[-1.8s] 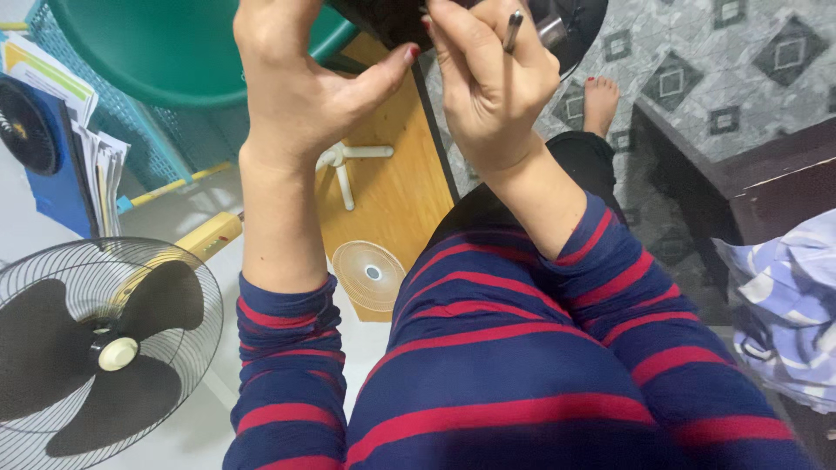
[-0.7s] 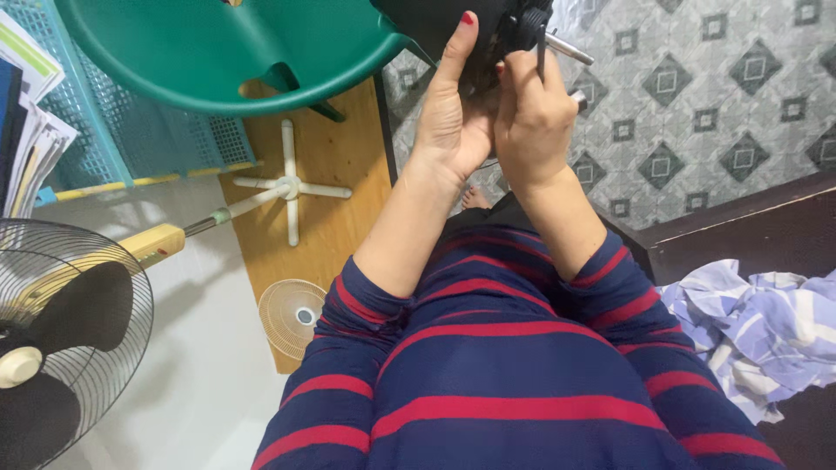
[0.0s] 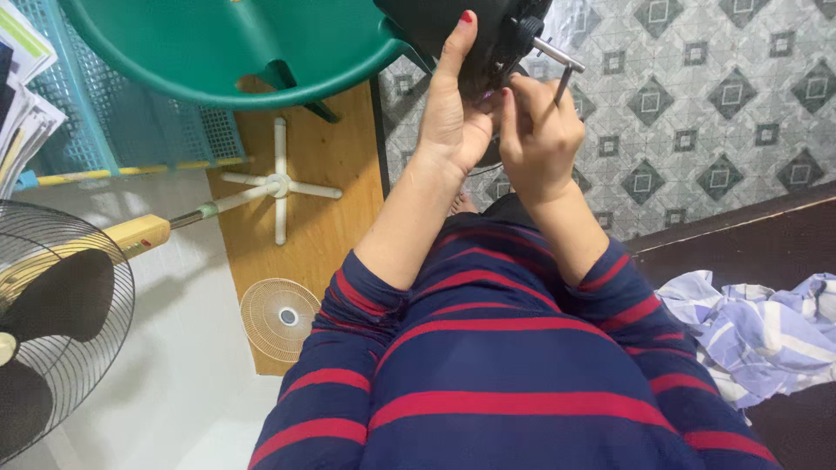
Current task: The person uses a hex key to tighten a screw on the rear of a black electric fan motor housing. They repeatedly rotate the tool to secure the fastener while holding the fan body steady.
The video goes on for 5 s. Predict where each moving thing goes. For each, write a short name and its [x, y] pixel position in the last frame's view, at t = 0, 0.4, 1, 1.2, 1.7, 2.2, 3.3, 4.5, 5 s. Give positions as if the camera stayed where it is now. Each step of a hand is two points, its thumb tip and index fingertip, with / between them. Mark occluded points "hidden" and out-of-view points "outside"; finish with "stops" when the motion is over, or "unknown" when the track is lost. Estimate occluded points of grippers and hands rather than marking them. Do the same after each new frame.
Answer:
T-handle metal socket screwdriver: [562, 89] [549, 78] [549, 80] [536, 80] [530, 78] [528, 76] [627, 214] [518, 120] [524, 117]
left hand: [461, 28]/[490, 31] [456, 34]/[489, 36] [455, 36]/[489, 36] [450, 37]/[487, 36] [449, 37]/[487, 40] [448, 42]/[485, 44] [424, 43]/[458, 50] [411, 39]/[449, 51] [414, 36]/[451, 44]
right hand: [509, 89]/[516, 77] [502, 71]/[507, 64] [502, 79]/[508, 66] [496, 73]/[500, 73] [493, 82]/[496, 77] [492, 92]/[495, 82] [587, 183]/[606, 165] [526, 131]/[535, 128] [530, 125]/[539, 122]

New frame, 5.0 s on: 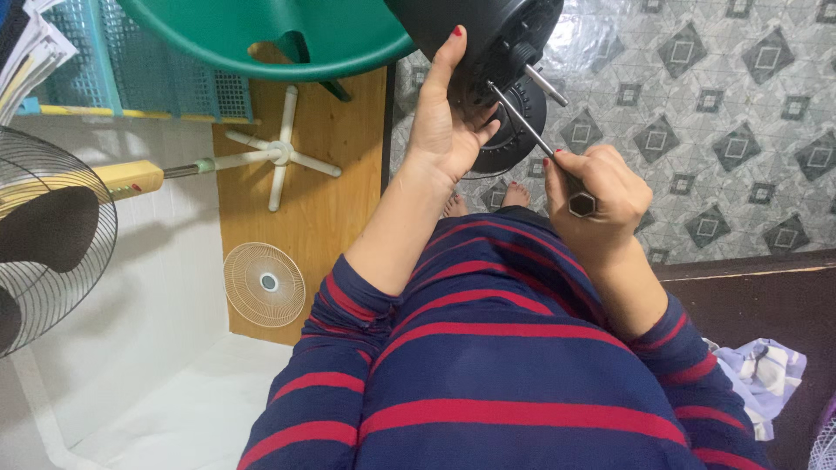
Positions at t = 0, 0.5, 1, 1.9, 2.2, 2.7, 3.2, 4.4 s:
T-handle metal socket screwdriver: [546, 149] [546, 147] [539, 133] [554, 178] [563, 182] [556, 181] [551, 185] [549, 167]
left hand: [452, 44]/[485, 58] [457, 38]/[489, 58] [436, 37]/[475, 55] [529, 139]/[549, 144] [542, 141]/[561, 146] [534, 147]/[553, 152] [530, 148]/[545, 160] [526, 141]/[539, 136]
right hand: [550, 158]/[560, 158] [552, 154]/[561, 156] [551, 137]/[560, 139] [599, 234]/[640, 187] [601, 252]/[582, 232] [579, 233]/[568, 224] [589, 215]/[601, 186] [576, 207]/[598, 169]

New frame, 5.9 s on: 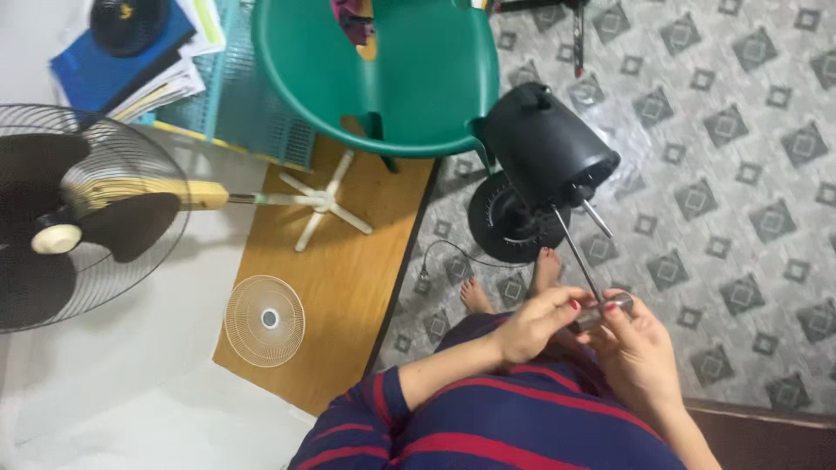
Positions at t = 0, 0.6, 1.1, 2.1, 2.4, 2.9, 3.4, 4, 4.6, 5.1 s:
T-handle metal socket screwdriver: [589, 281] [584, 277] [584, 285] [568, 283] [567, 288] [559, 265] [561, 259] [565, 272] [579, 262] [578, 261]
left hand: [578, 314]/[588, 296] [597, 321]/[616, 305] [598, 323]/[616, 308] [572, 329]/[593, 273] [583, 344]/[612, 314] [590, 307]/[605, 289] [589, 279]/[601, 268] [548, 240]/[561, 232] [555, 228]/[564, 229] [559, 224]/[566, 224]
right hand: [610, 307]/[603, 293] [628, 298]/[601, 301] [627, 334]/[636, 319] [598, 315]/[588, 305] [595, 318]/[579, 314] [593, 302]/[586, 303] [596, 302]/[598, 279] [583, 293]/[565, 287] [604, 297]/[639, 263] [596, 289]/[606, 273]

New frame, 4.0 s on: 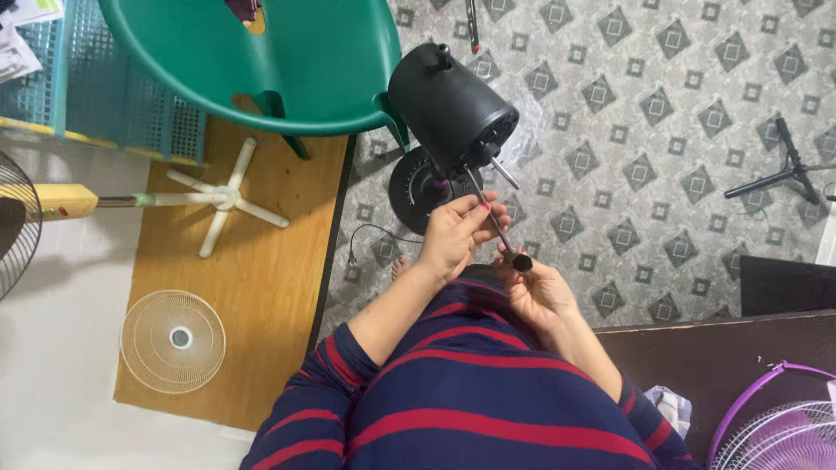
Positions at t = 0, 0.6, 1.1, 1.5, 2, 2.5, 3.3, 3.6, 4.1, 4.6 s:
T-handle metal socket screwdriver: [502, 234] [513, 222] [512, 221] [509, 219] [514, 218] [508, 217] [503, 223] stops
left hand: [482, 205]/[494, 196] [487, 192]/[496, 192] [490, 188]/[497, 187] [487, 190]/[495, 180] [488, 185]/[494, 187] [482, 181]/[490, 182] [498, 218]/[513, 219] [496, 214]/[507, 220] stops
right hand: [520, 252]/[503, 248] [538, 252]/[565, 215] [531, 245]/[537, 229] [548, 238]/[521, 235] [533, 269]/[580, 216] [523, 249]/[532, 234] [539, 247]/[517, 235] [522, 268]/[559, 238] [517, 253]/[534, 228] [527, 259]/[541, 235]

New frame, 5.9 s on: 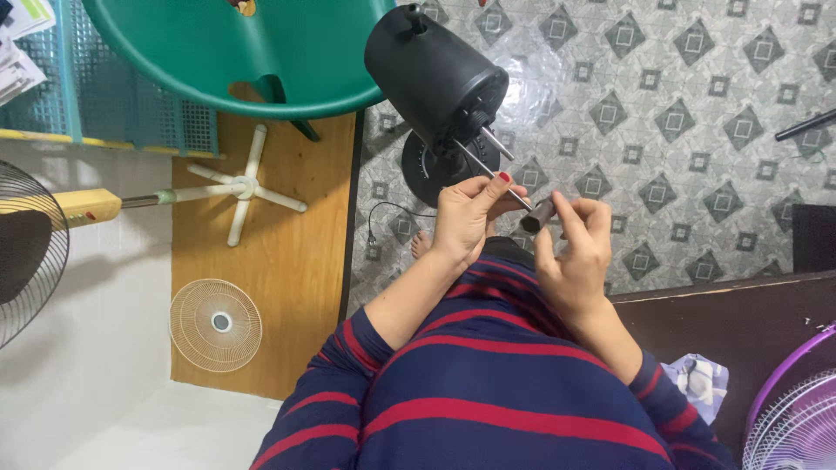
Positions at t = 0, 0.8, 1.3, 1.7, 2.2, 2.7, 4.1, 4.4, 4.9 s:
left hand: [503, 179]/[514, 188] [501, 173]/[511, 182] [499, 172]/[510, 181] [487, 167]/[497, 175] [490, 168]/[497, 177] [483, 174]/[497, 162] [484, 163]/[492, 164] [484, 172]/[496, 161] [488, 164]/[498, 159]
right hand: [546, 229]/[557, 193] [552, 253]/[539, 203] [537, 231]/[550, 201] [526, 219]/[508, 252] [528, 245]/[546, 225] [552, 201]/[532, 210] [528, 216]/[531, 206] [546, 202]/[531, 208] [530, 232]/[566, 192]

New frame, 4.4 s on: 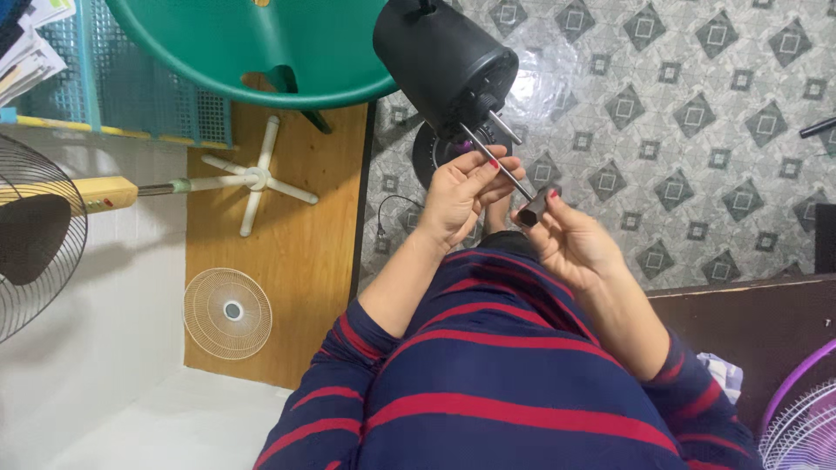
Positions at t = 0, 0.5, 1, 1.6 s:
right hand: [554, 193]/[539, 199] [537, 222]/[574, 181] [542, 205]/[542, 193] [546, 197]/[529, 203]

